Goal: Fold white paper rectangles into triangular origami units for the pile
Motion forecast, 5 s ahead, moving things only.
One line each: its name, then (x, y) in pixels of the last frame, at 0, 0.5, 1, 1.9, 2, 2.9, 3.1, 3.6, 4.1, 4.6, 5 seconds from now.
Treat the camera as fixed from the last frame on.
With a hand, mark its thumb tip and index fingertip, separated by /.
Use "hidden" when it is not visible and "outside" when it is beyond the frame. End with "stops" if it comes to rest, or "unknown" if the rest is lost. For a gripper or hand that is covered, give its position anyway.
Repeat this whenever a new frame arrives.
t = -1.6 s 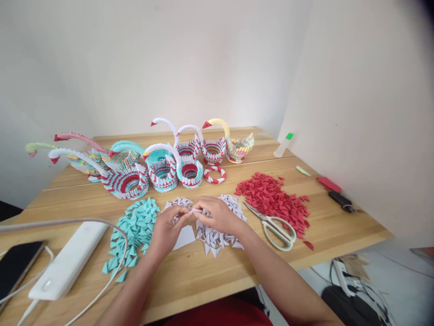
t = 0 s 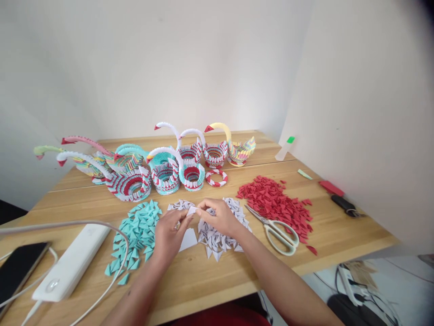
left hand: (192, 215)/(192, 216) (190, 215)/(193, 222) (190, 213)/(192, 226) (191, 213)/(189, 213) (191, 214)/(189, 212) (191, 214)/(192, 210) (192, 213)/(191, 211) (191, 212)/(189, 213) (191, 213)/(188, 213) (192, 213)/(192, 210) (192, 214)/(192, 209)
right hand: (198, 211)/(197, 215) (198, 211)/(196, 214) (197, 215)/(196, 217) (199, 209)/(192, 208) stops

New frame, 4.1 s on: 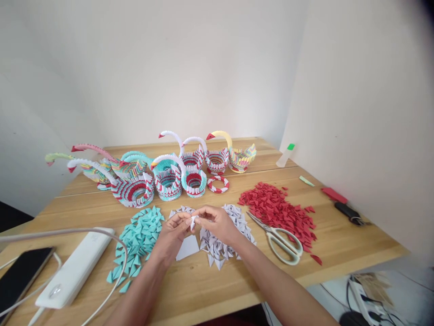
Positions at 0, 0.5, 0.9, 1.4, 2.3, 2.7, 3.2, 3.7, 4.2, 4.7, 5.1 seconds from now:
left hand: (193, 221)/(191, 220) (194, 220)/(194, 217) (194, 222)/(194, 216) (192, 223)/(196, 217) (192, 222)/(194, 221) (192, 222)/(195, 218) (193, 222)/(196, 216) (192, 221)/(193, 211) (195, 222)/(195, 214) (192, 221)/(195, 220) (189, 219)/(190, 226)
right hand: (196, 220)/(191, 218) (197, 219)/(193, 217) (199, 218)/(194, 216) (198, 220)/(193, 218) (195, 222)/(191, 219) (197, 218)/(194, 216) (196, 218)/(196, 214) (199, 217)/(197, 214) (200, 216)/(196, 210) (197, 220)/(192, 211) (192, 223)/(189, 216)

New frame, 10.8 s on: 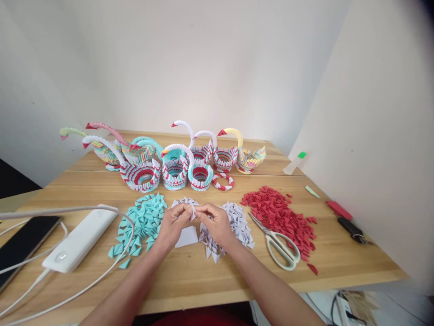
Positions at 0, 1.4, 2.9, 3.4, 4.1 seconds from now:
left hand: (192, 208)/(190, 220) (199, 212)/(196, 213) (196, 213)/(197, 215) (198, 215)/(199, 218) (195, 208)/(199, 209)

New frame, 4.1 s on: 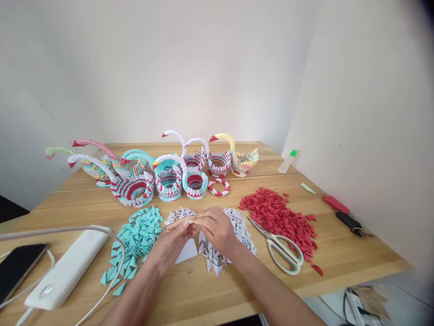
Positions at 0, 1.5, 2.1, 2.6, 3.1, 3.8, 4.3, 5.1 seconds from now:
white-handled scissors: (277, 245) (277, 245) (277, 245) (284, 242) (229, 265) stops
red triangular origami unit: (317, 270) (312, 255) hidden hidden hidden hidden hidden hidden
left hand: (190, 221)/(195, 221) (190, 224)/(189, 219) (186, 219)/(188, 215) (189, 221)/(192, 222) (188, 222)/(194, 221) (189, 225)/(195, 225) stops
right hand: (200, 223)/(192, 223) (314, 253)/(311, 257) (295, 253)/(286, 241) (292, 261)/(279, 237) (238, 275)/(226, 250) (234, 275)/(223, 251) stops

